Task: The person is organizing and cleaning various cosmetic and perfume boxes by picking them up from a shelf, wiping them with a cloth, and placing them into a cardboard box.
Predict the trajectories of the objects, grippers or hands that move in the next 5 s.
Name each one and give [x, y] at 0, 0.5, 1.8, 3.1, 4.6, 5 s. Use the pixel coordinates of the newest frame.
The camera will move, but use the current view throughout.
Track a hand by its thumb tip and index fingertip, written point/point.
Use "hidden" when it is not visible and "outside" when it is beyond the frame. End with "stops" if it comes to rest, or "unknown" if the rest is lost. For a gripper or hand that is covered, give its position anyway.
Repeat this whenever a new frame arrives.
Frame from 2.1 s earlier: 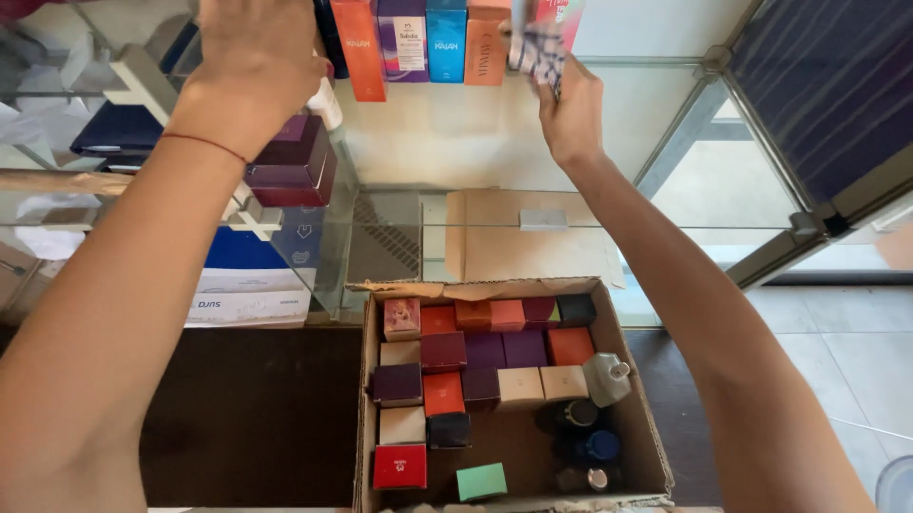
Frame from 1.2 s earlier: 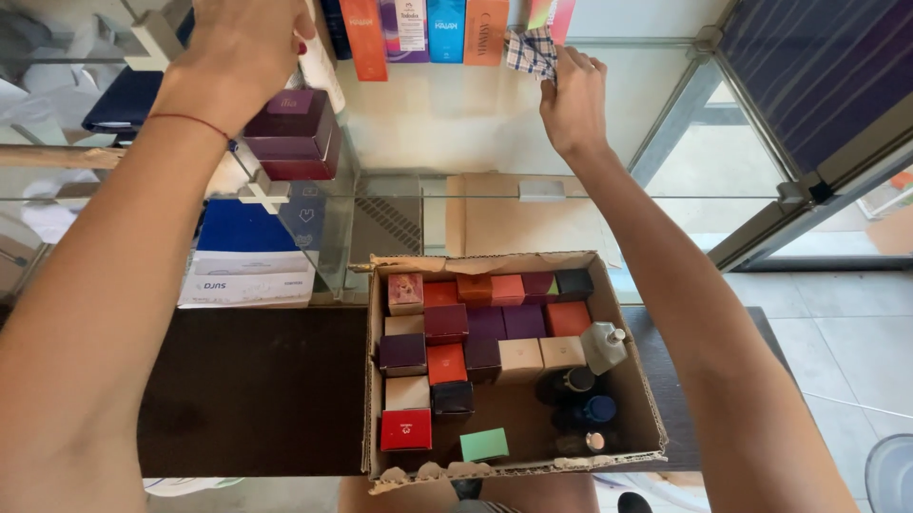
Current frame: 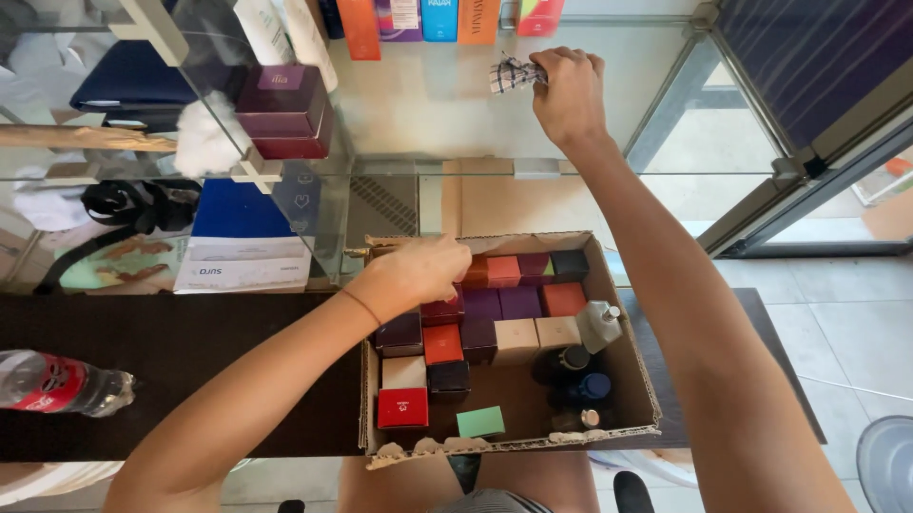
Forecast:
checkered cloth: [514, 76] [515, 72] [532, 67] [505, 6] [503, 21] [503, 21]
purple product box: [482, 305] hidden [487, 67] [497, 29] [492, 35] [491, 34]
left hand: [446, 294]/[440, 281] [475, 299]/[505, 280] [497, 82]/outside [502, 71]/outside [489, 65]/outside [494, 67]/outside
right hand: [550, 86]/[531, 60] [546, 89]/[529, 63] [502, 88]/[524, 87] [489, 35]/outside [513, 22]/outside [495, 29]/outside

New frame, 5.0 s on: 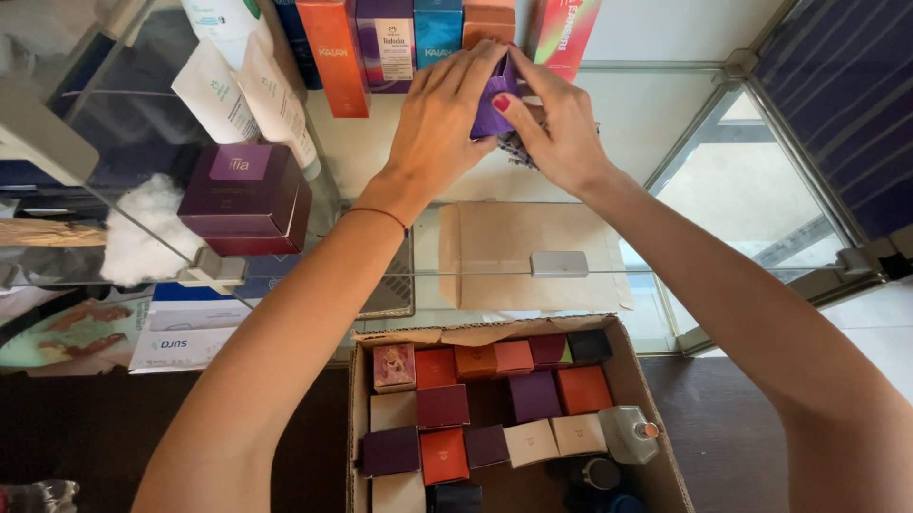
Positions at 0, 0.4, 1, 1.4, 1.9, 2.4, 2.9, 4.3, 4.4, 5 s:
checkered cloth: [515, 147] [515, 147] [515, 147] [515, 147] [515, 147] [515, 147] [515, 147] [515, 147] [515, 147] [546, 123]
purple product box: [495, 100] [498, 103] [500, 100] [505, 96] [498, 96] [498, 94] [505, 112] [435, 54] [429, 45] [383, 58]
white bottle with purple band: hidden hidden hidden hidden hidden hidden hidden [526, 105] [502, 124] [500, 114]
left hand: [496, 127]/[499, 47] [497, 123]/[500, 47] [499, 129]/[505, 44] [498, 122]/[516, 93] [500, 116]/[504, 52] [488, 108]/[499, 76] [478, 89]/[526, 53] [462, 70]/[428, 18] [465, 61]/[451, 6] [520, 167]/[496, 84]
right hand: [501, 98]/[507, 45] [519, 89]/[509, 43] [547, 66]/[518, 48] [560, 42]/[529, 52] [544, 81]/[561, 100] [535, 85]/[509, 73] [507, 111]/[513, 72] [554, 82]/[554, 57] [512, 111]/[519, 80] [519, 157]/[521, 118]

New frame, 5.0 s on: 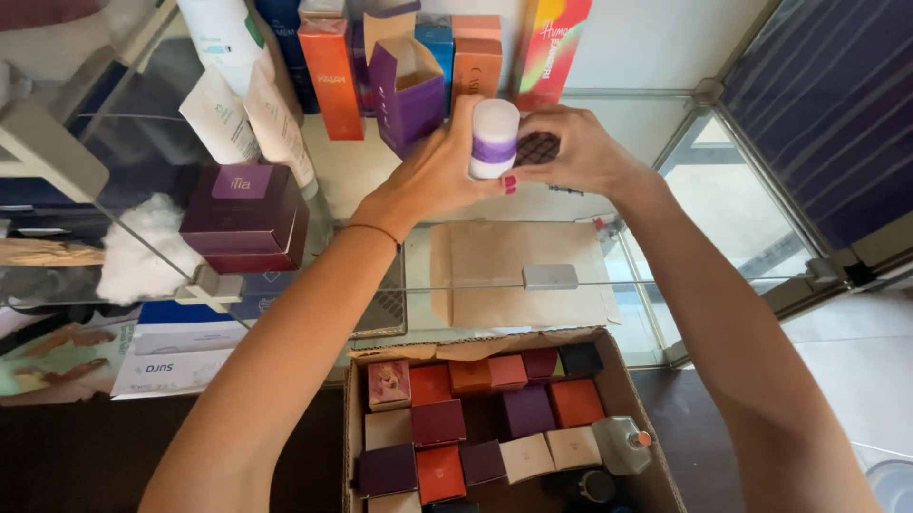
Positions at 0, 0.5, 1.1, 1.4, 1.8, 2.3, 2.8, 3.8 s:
checkered cloth: [539, 148] [559, 82] [505, 115] [477, 143] [476, 140] [470, 150] [470, 131] [540, 166]
white bottle with purple band: [492, 140] [488, 127] [469, 119] [466, 78] [476, 75] [459, 76] [483, 64] [517, 140]
left hand: [513, 188]/[488, 111] [501, 161]/[491, 98] [504, 145]/[480, 86] [450, 85]/[480, 93] [457, 83]/[497, 100] [424, 76]/[477, 96] [488, 110]/[501, 99] [512, 171]/[522, 109]
right hand: [510, 179]/[511, 143] [576, 80]/[595, 81] [550, 137]/[503, 89] [517, 154]/[472, 127] [500, 168]/[465, 122] [498, 164]/[455, 141] [492, 159]/[466, 119] [531, 90]/[518, 154]

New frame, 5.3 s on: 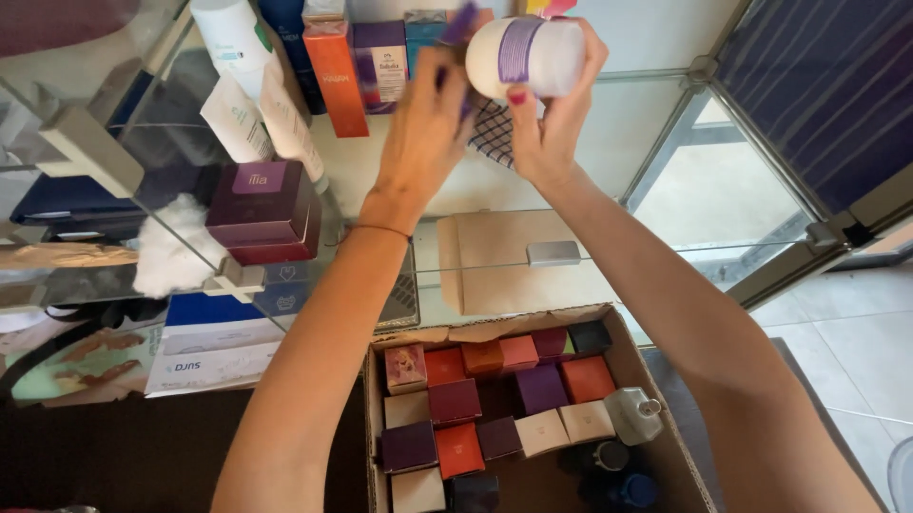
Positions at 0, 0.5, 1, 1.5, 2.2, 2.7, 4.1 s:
purple product box: [456, 74] [468, 96] [464, 99] [464, 93] [460, 91] [459, 90] [461, 110]
white bottle with purple band: [524, 58] [536, 42] [499, 47] [498, 56] hidden hidden hidden
left hand: [465, 107]/[459, 80] [489, 118]/[474, 108] [481, 115]/[477, 94] [481, 118]/[459, 63] [476, 106]/[460, 70] [476, 106]/[453, 47] [470, 101]/[465, 77]
right hand: [522, 88]/[569, 23] [546, 58]/[578, 5] [487, 69]/[517, 22] [487, 72]/[506, 35] [504, 56]/[509, 45] [491, 72]/[478, 59] [509, 100]/[502, 104]

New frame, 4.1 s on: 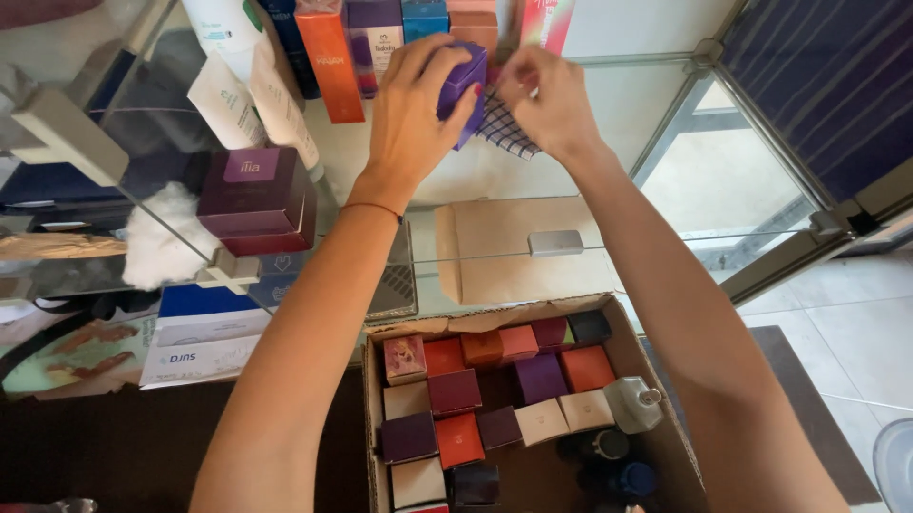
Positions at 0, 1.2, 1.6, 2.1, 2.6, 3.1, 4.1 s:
checkered cloth: [505, 124] [470, 56] [475, 45] [453, 106] [466, 54] [507, 45] [551, 32]
purple product box: [461, 91] [459, 99] [468, 99] [428, 54] [454, 93] [462, 75] [503, 91]
left hand: [470, 83]/[464, 56] [472, 127]/[451, 68] [451, 61]/[452, 46] [386, 33]/[406, 22] [416, 41]/[478, 46] [487, 90]/[442, 44] [494, 83]/[505, 82]
right hand: [510, 81]/[503, 85] [467, 122]/[466, 58] [528, 108]/[475, 59] [492, 134]/[448, 124] [500, 111]/[475, 63] [511, 81]/[493, 50] [596, 23]/[559, 18]

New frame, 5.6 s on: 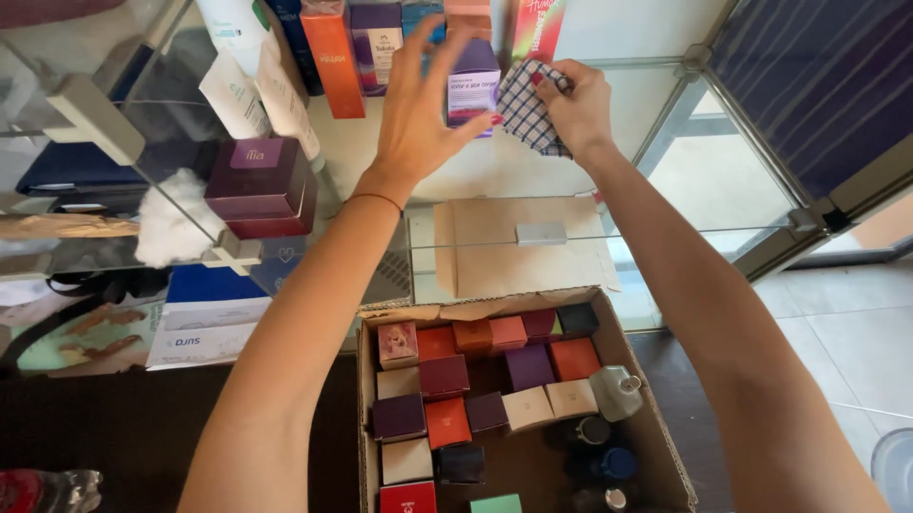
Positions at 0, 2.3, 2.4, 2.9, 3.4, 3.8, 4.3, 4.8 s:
checkered cloth: [534, 107] [542, 43] [535, 49] [519, 123] [527, 123] stops
purple product box: [472, 88] [368, 5] [368, 5] hidden hidden hidden hidden hidden
purple product box: [528, 366] [528, 366] [528, 366] [528, 366] [528, 366] [515, 351] [515, 357] [523, 364]
right hand: [541, 80]/[537, 81] [569, 57]/[541, 44] [545, 76]/[520, 68] [525, 177]/[515, 175] [506, 350]/[524, 330] [506, 359]/[537, 340] [508, 372]/[532, 339] [522, 387]/[522, 321]

